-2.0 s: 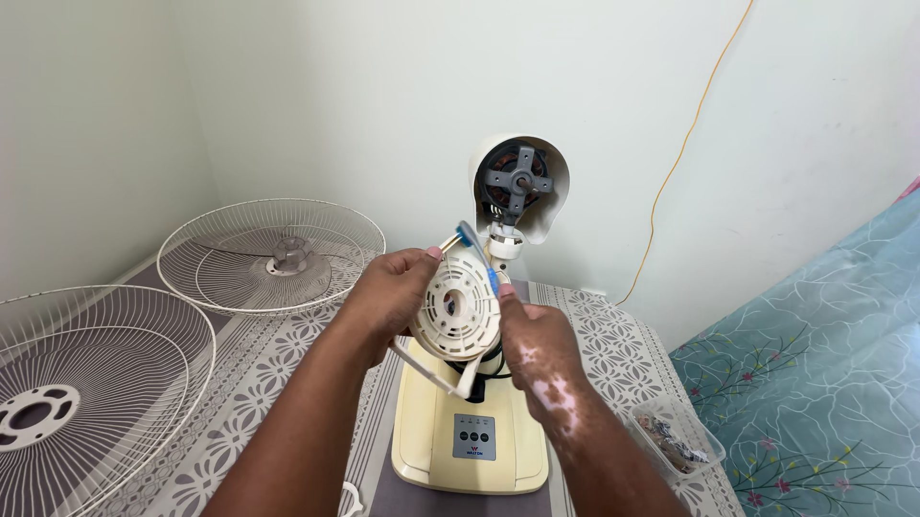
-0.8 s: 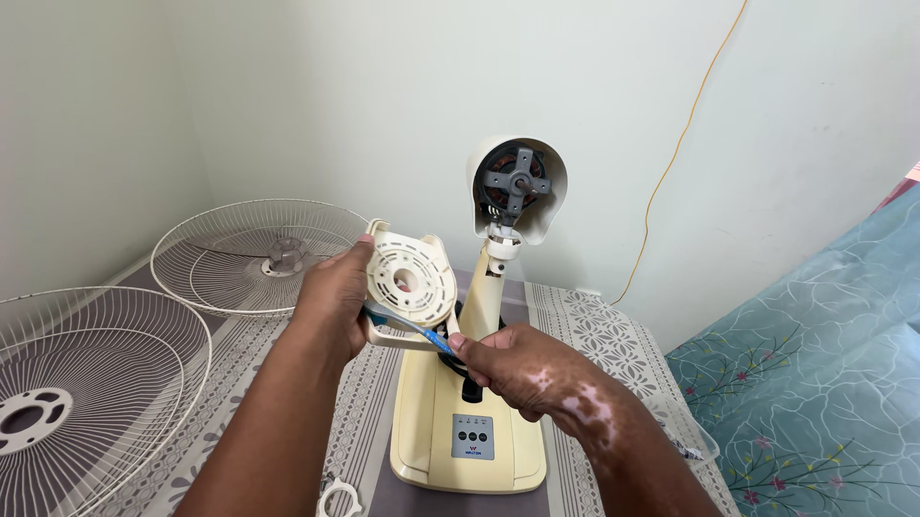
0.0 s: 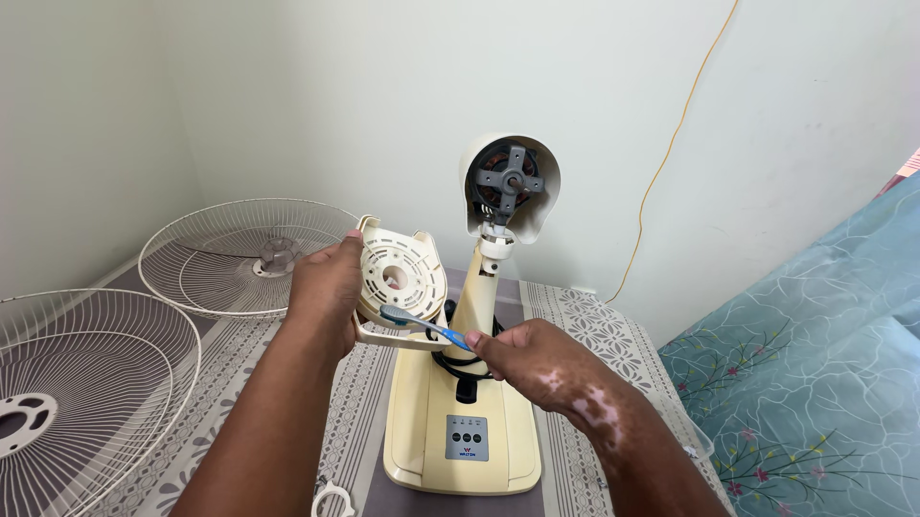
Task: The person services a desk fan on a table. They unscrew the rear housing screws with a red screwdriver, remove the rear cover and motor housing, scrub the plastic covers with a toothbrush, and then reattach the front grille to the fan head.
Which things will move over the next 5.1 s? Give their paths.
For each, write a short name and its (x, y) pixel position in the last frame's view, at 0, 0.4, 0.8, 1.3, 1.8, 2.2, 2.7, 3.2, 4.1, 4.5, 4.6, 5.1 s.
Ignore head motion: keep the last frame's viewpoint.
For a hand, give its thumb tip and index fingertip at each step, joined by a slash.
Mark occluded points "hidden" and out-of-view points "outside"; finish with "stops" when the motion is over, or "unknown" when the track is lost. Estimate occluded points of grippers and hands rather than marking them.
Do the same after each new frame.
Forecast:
cream slotted plastic motor cover: (397, 280) (425, 298) (427, 294) (396, 270) (389, 271) (341, 250) (343, 240) (393, 253) (459, 264) (443, 260) (440, 261) (430, 262)
blue toothbrush: (443, 332) (499, 285) (503, 283) (484, 296) (479, 295) (457, 330) (452, 327) (425, 313) (478, 267) (497, 267) stops
left hand: (353, 231)/(370, 247) (395, 240)/(409, 262) (394, 236)/(407, 261) (346, 226)/(365, 239) (331, 227)/(350, 242) (288, 208)/(319, 240) (289, 204)/(319, 222) (343, 214)/(369, 229) (418, 212)/(444, 231) (400, 208)/(428, 228) (397, 210)/(424, 230) (384, 213)/(410, 232)
right hand: (470, 338)/(495, 384) (519, 299)/(530, 360) (524, 302)/(515, 350) (506, 310)/(516, 358) (497, 308)/(511, 359) (478, 338)/(514, 383) (473, 334)/(504, 386) (455, 321)/(478, 374) (495, 279)/(506, 343) (512, 282)/(511, 346) (510, 285)/(510, 347) (512, 290)/(516, 350)

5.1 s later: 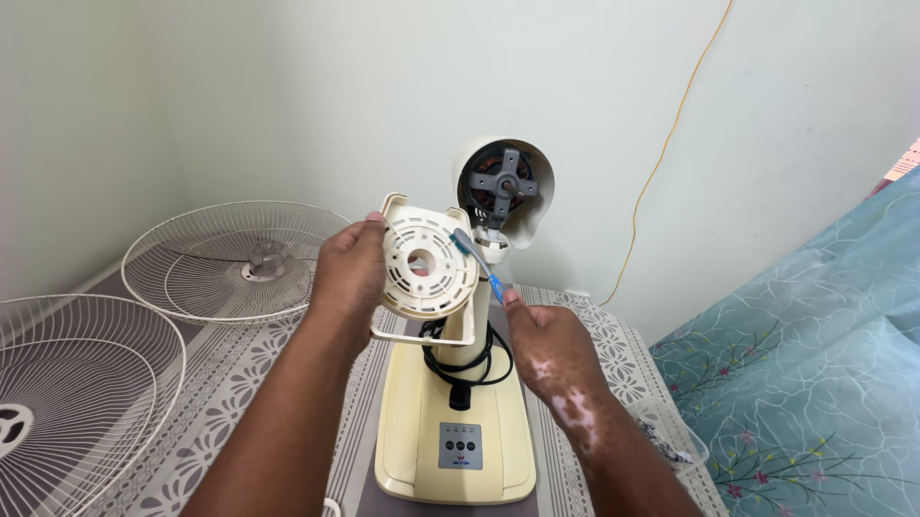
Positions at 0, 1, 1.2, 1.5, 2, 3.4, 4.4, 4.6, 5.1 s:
cream slotted plastic motor cover: (423, 266) (403, 259) (410, 267) (419, 282) (406, 265) (411, 270) (275, 394) (265, 426) (278, 450)
blue toothbrush: (492, 277) (468, 313) (487, 297) (456, 277) (475, 266) (455, 286) (344, 374) (318, 408) (321, 407)
left hand: (375, 216)/(402, 235) (353, 213)/(379, 232) (360, 222)/(385, 239) (371, 237)/(396, 252) (356, 222)/(380, 238) (360, 223)/(388, 249) (239, 359)/(248, 380) (236, 395)/(243, 420) (261, 416)/(261, 437)
right hand: (507, 295)/(510, 356) (490, 323)/(519, 375) (507, 313)/(517, 367) (474, 296)/(482, 354) (486, 287)/(505, 349) (469, 302)/(493, 365) (397, 401)/(392, 417) (378, 439)/(374, 459) (358, 454)/(355, 473)

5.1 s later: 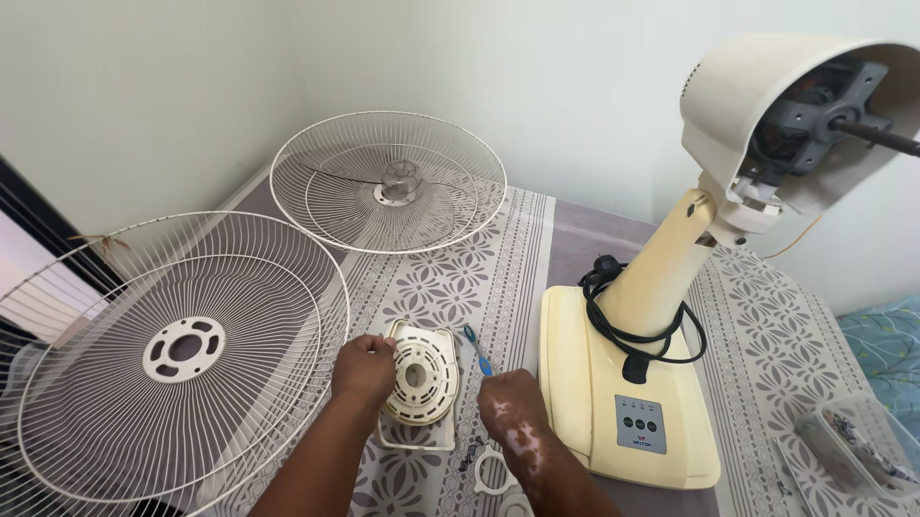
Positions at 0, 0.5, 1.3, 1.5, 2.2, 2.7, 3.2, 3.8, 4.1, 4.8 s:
cream slotted plastic motor cover: (418, 381) (409, 383) (399, 362) stops
blue toothbrush: (482, 359) (472, 356) (502, 354) stops
cream desk fan body: (668, 264) (668, 264) (668, 264) (675, 267) (668, 257) (735, 250) (787, 265) (758, 262) (745, 270) (767, 269)
left hand: (393, 340)/(392, 358) (391, 322)/(385, 346) (656, 256)/(607, 232) (681, 257)/(633, 227) (663, 243)/(639, 226) (706, 250)/(690, 233) (716, 278)/(702, 245) (714, 274)/(682, 248) (716, 314)/(665, 251) (699, 284)/(693, 231)
right hand: (482, 387)/(480, 405) (471, 388)/(486, 376) (647, 360)/(646, 373) (676, 360)/(673, 373) (690, 335)/(680, 339) outside/(771, 243) outside/(835, 205) outside/(839, 213) outside/(841, 204) outside/(835, 177)

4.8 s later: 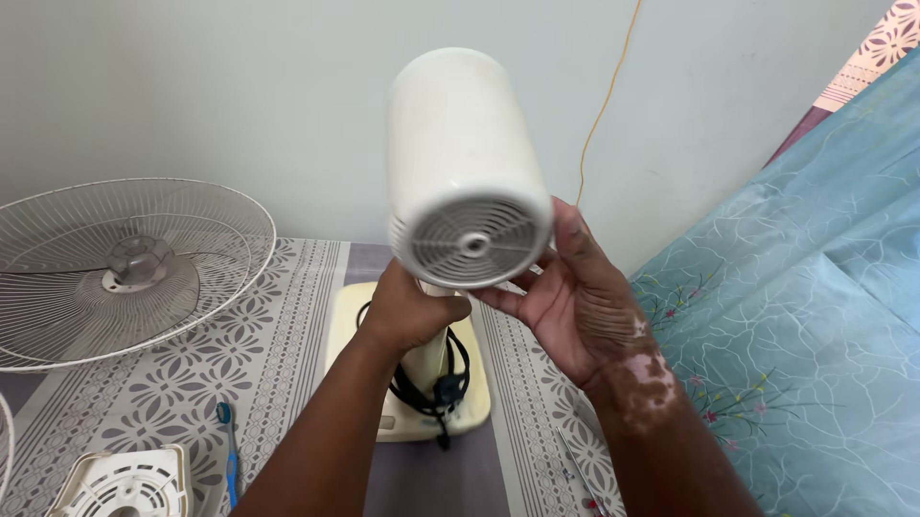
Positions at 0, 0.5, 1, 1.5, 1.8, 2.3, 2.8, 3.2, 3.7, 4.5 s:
cream desk fan body: (436, 299) (436, 319) (426, 332) (431, 326) (433, 322) (438, 307) (441, 295) stops
left hand: (467, 303)/(458, 254) (465, 326)/(464, 285) (389, 323)/(357, 249) (437, 221)/(410, 128) (473, 211)/(425, 124) (485, 138)/(434, 117) (476, 92)/(457, 148) (480, 77)/(457, 162) (475, 81)/(454, 154) (422, 122)/(422, 162)
right hand: (574, 211)/(519, 194) (552, 246)/(518, 220) (526, 282)/(543, 173) (504, 240)/(527, 151) (513, 224)/(534, 155) (531, 151)/(517, 119) (527, 89)/(501, 115) (521, 72)/(497, 135) (521, 83)/(494, 125) (535, 135)/(496, 153)

